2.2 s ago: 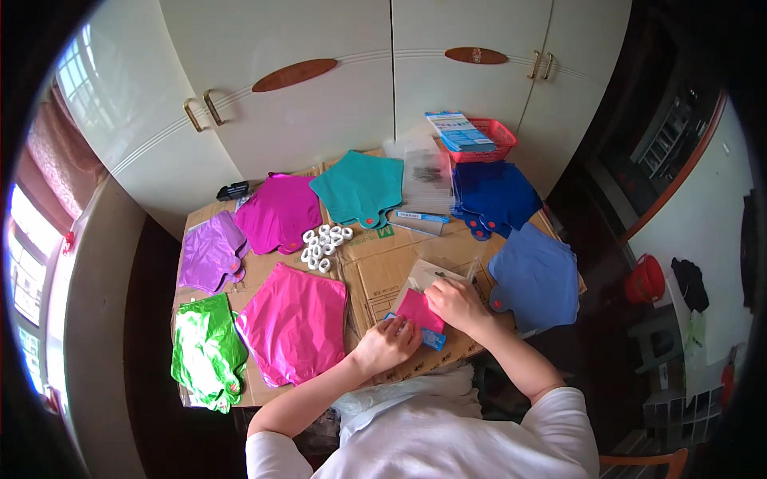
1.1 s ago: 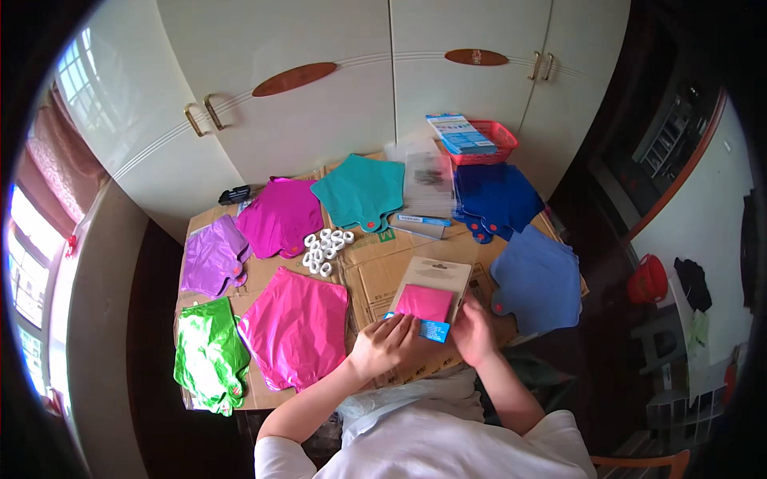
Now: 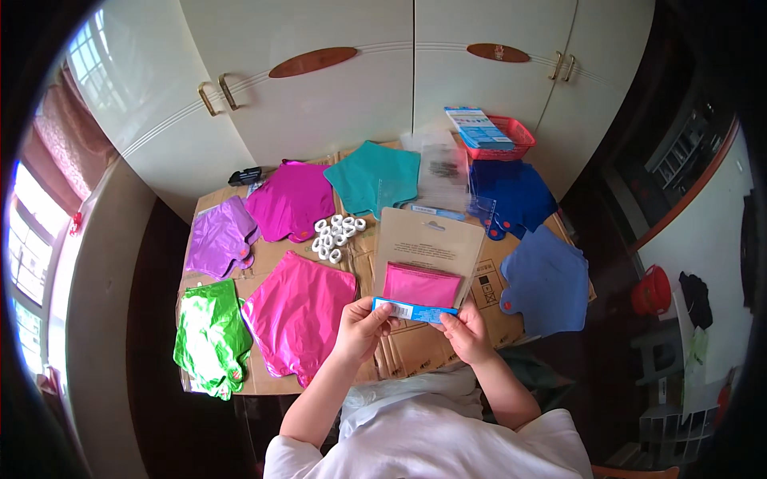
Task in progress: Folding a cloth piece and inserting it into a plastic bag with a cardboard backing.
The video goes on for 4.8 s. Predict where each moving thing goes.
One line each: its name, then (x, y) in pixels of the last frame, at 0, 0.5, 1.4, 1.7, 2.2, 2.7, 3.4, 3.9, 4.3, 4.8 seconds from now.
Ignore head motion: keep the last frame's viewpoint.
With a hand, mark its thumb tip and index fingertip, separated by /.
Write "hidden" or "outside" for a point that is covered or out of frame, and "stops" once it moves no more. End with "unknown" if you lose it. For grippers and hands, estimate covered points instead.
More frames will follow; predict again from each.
clear plastic bag with cardboard backing and folded pink piece: (425, 265) (424, 264) (415, 255) (416, 256) (417, 265) (403, 309) (404, 314) (404, 312) (407, 304) (413, 282)
left hand: (386, 303)/(391, 307) (388, 302)/(393, 307) (390, 303)/(389, 305) (403, 309)/(396, 299) (403, 311)/(396, 301) (371, 340)/(372, 328) (368, 342)/(368, 333) (370, 343)/(369, 330) (375, 334)/(369, 319) (395, 334)/(400, 316)
right hand: (446, 310)/(434, 297) (446, 305)/(440, 294) (441, 298)/(445, 298) (435, 304)/(442, 301) (428, 314)/(435, 309) (452, 280)/(444, 275) (455, 293)/(444, 285) (447, 298)/(442, 284) (447, 286)/(445, 280) (415, 247)/(411, 242)

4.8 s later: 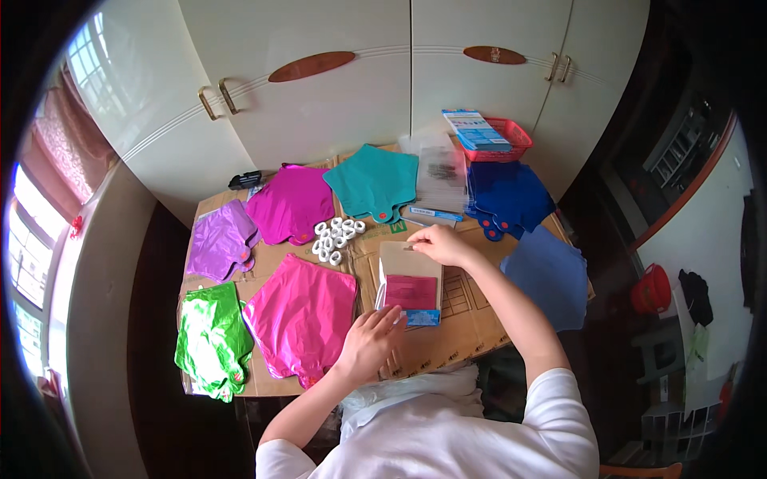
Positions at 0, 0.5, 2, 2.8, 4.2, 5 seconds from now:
clear plastic bag with cardboard backing and folded pink piece: (411, 284) (407, 285) (408, 284) (409, 289) (406, 291) (407, 309)
left hand: (395, 335)/(399, 317) (398, 333)/(405, 317) (371, 362)/(375, 346) (381, 358)/(381, 339) (435, 342)/(430, 337) (348, 369)/(345, 366)
right hand: (413, 249)/(409, 244) (401, 278)/(396, 277) (413, 323)/(407, 302) (409, 321)/(407, 311) (422, 318)/(406, 312) (429, 333)/(415, 334)

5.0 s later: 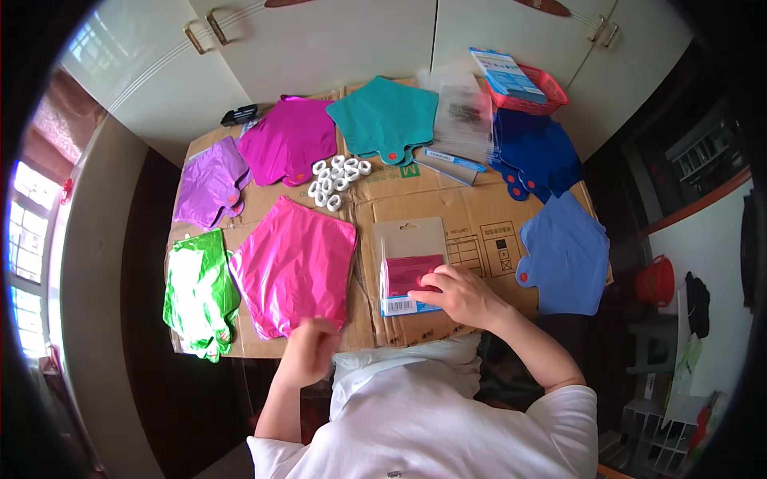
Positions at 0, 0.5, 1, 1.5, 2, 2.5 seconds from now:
clear plastic bag with cardboard backing and folded pink piece: (412, 267) (411, 268) (411, 268) (420, 260) (406, 256) (506, 242)
left hand: (340, 336)/(337, 334) (377, 328)/(381, 325) (384, 312)/(375, 310) (392, 304)/(376, 296) (388, 298)/(388, 289) (365, 284)/(392, 278)
right hand: (435, 298)/(418, 297) (434, 319)/(434, 303) (429, 308)/(433, 290) (427, 298)/(459, 252) (429, 295)/(421, 291) (510, 290)/(496, 277)

